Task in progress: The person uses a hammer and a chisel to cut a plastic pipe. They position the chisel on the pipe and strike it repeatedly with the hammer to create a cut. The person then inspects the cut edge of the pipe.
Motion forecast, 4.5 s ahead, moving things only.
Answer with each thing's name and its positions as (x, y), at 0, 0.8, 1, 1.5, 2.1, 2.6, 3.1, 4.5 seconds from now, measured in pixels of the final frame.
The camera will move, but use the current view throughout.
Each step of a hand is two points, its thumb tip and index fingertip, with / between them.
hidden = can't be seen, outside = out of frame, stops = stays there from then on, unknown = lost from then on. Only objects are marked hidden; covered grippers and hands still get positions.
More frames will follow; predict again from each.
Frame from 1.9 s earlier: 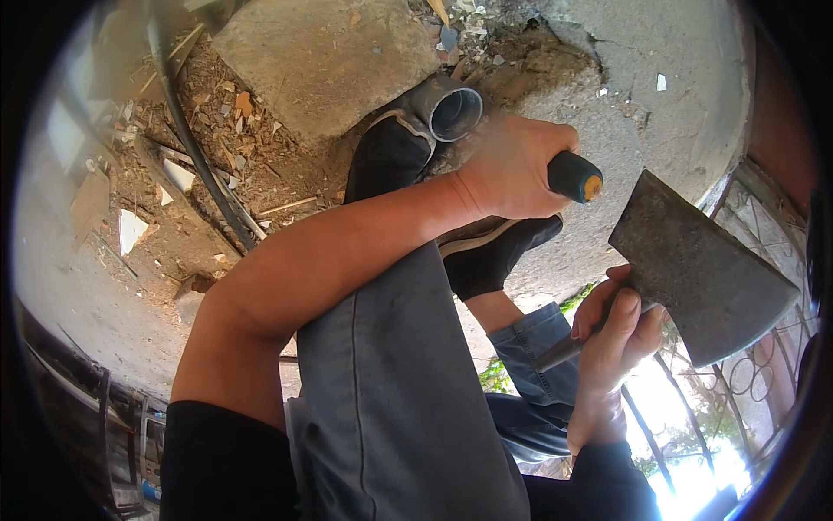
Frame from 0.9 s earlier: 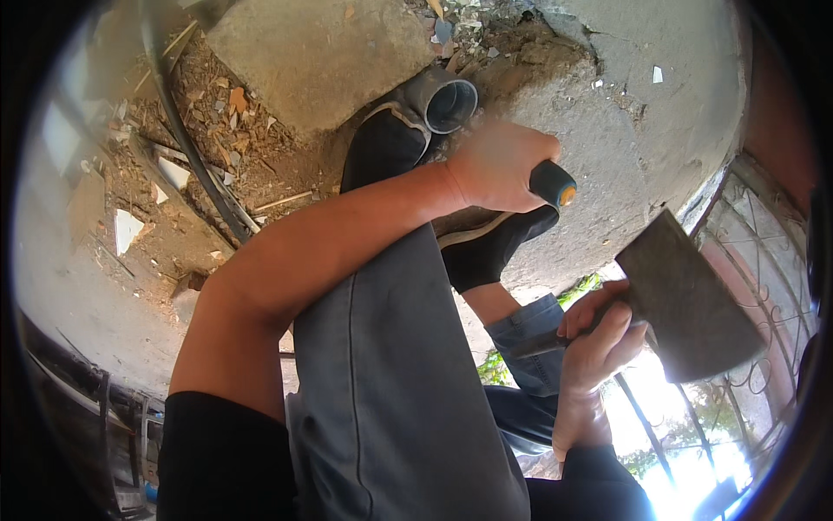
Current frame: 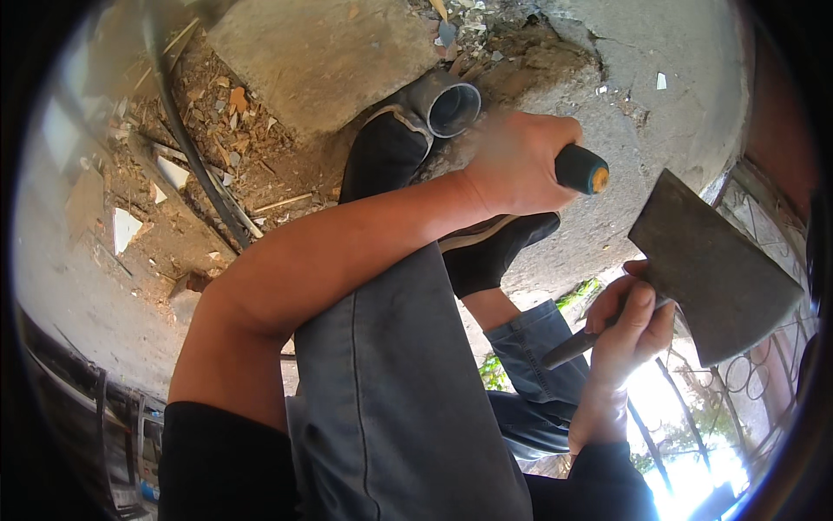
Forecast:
steel hatchet with dark handle: (692, 271) (677, 257) (660, 238) (700, 209) (646, 297) (625, 321) (677, 411) (671, 438)
blue and yellow screwdriver: (575, 168) (576, 154) (564, 149) (535, 118) (417, 42) (407, 224) (445, 72) outside
gray plastic pipe elbow: (444, 104) (444, 104) (444, 104) (444, 104) (444, 104) (444, 104) (435, 100) outside
left hand: (576, 176)/(564, 155) (577, 163)/(564, 145) (576, 162)/(563, 141) (549, 123)/(535, 114) (463, 37)/(452, 42) (445, 210)/(448, 208) (435, 73)/(431, 59) outside
right hand: (644, 285)/(623, 265) (628, 275)/(608, 257) (620, 256)/(603, 243) (655, 222)/(631, 209) (613, 315)/(592, 300) (603, 340)/(581, 323) (676, 414)/(663, 408) (700, 446)/(700, 455)

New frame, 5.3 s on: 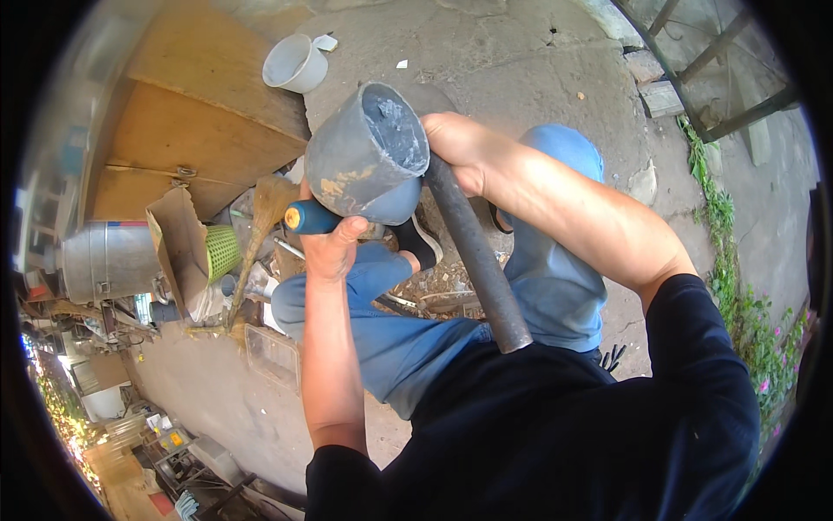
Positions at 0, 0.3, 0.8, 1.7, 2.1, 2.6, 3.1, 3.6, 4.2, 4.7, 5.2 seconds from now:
steel hatchet with dark handle: (429, 163) (410, 115) (402, 91) (385, 104) (394, 102) (395, 103) (398, 97) (401, 96) (397, 95) (388, 104) (382, 126)
blue and yellow screwdriver: (316, 218) (291, 225) (317, 233) (293, 243) (304, 242) (299, 242) (310, 238) (306, 224) (392, 274) (399, 275) (390, 290)
gray plastic pipe elbow: (368, 156) (325, 170) (360, 172) (331, 188) (343, 183) (335, 185) (348, 178) (349, 172) (353, 196) (351, 202) (347, 217)
left hand: (357, 215)/(328, 153) (306, 226)/(310, 179) (350, 227)/(325, 176) (315, 244)/(306, 196) (330, 241)/(309, 191) (315, 243)/(313, 200) (331, 235)/(323, 192) (298, 216)/(329, 186) (319, 215)/(373, 185) (334, 199)/(371, 174) (318, 189)/(349, 161)
right hand: (383, 125)/(368, 138) (377, 134)/(391, 158) (374, 146)/(385, 144) (375, 159)/(385, 156) (360, 153)/(390, 163) (366, 141)/(381, 158) (368, 147)/(397, 157) (370, 134)/(394, 152) (364, 120)/(400, 144) (351, 156)/(380, 162) (360, 196)/(375, 182)

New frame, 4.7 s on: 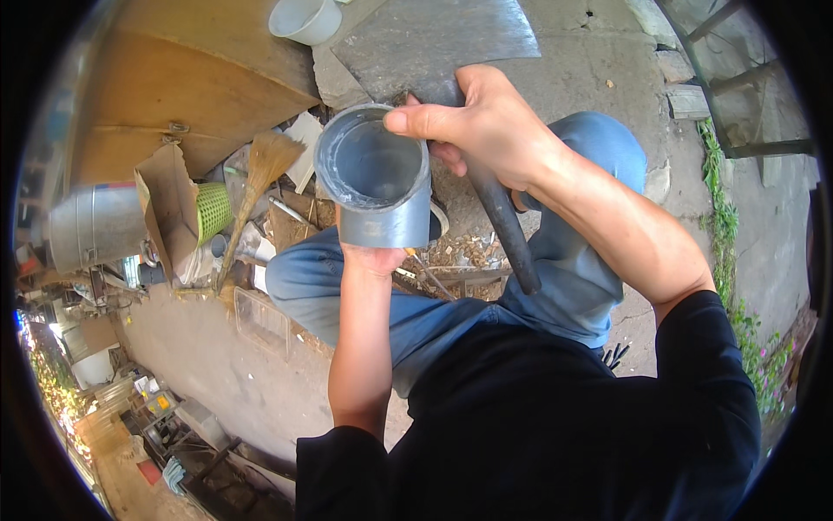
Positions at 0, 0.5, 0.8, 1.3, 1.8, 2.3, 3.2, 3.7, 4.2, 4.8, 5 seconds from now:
steel hatchet with dark handle: (436, 63) (424, 88) (428, 90) (461, 76) (452, 65) (428, 93) (441, 85) (590, 67) (588, 67) (504, 57) (537, 41)
blue and yellow screwdriver: (414, 257) (399, 270) (397, 270) (319, 171) (333, 234) (338, 258) (378, 229) (376, 150) (410, 179) (406, 174) (405, 169)
gray plastic pipe elbow: (375, 176) (365, 191) (366, 191) (381, 192) (408, 203) (393, 196) (416, 178) (392, 139) (404, 157) stops
left hand: (346, 166)/(391, 141) (325, 152)/(363, 123) (306, 157)/(355, 123) (294, 180)/(357, 135) (381, 250)/(360, 156) (396, 252)/(329, 173) (374, 221)/(377, 196) (385, 158)/(376, 152) (411, 177)/(402, 176) stops
right hand: (383, 121)/(415, 131) (390, 171)/(406, 154) (398, 187)/(409, 162) (416, 158)/(412, 118) (409, 137)/(428, 118) (418, 153)/(422, 144) (428, 140)/(439, 135) (579, 38)/(560, 45) (590, 46)/(571, 58) (527, 32)/(488, 42) (546, 30)/(529, 42)

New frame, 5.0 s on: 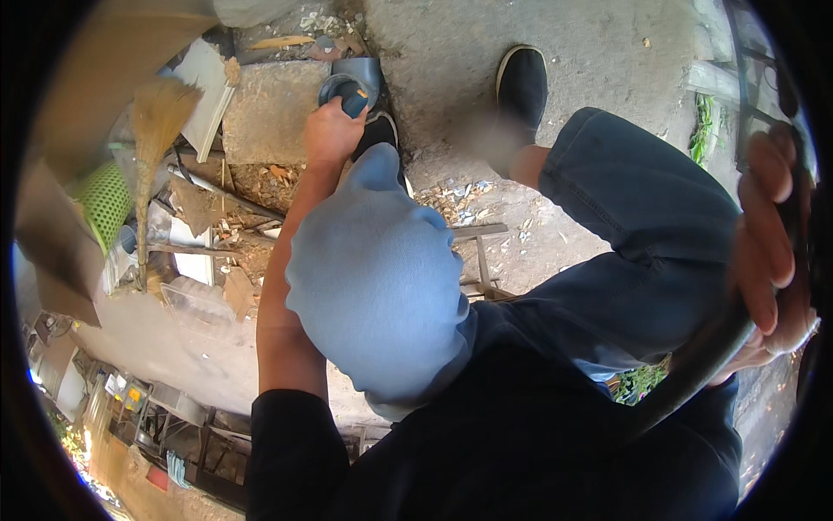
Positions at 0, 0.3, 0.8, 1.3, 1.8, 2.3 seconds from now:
steel hatchet with dark handle: (787, 150) (786, 148) (708, 103) (717, 146) (728, 289) (720, 203)
blue and yellow screwdriver: (353, 103) (354, 93) (259, 117) (270, 90) (218, 160) (256, 111)
left hand: (366, 107)/(343, 106) (367, 102)/(344, 99) (253, 87)/(256, 90) (299, 76)/(295, 69) (241, 136)/(237, 131) (286, 97)/(277, 100)

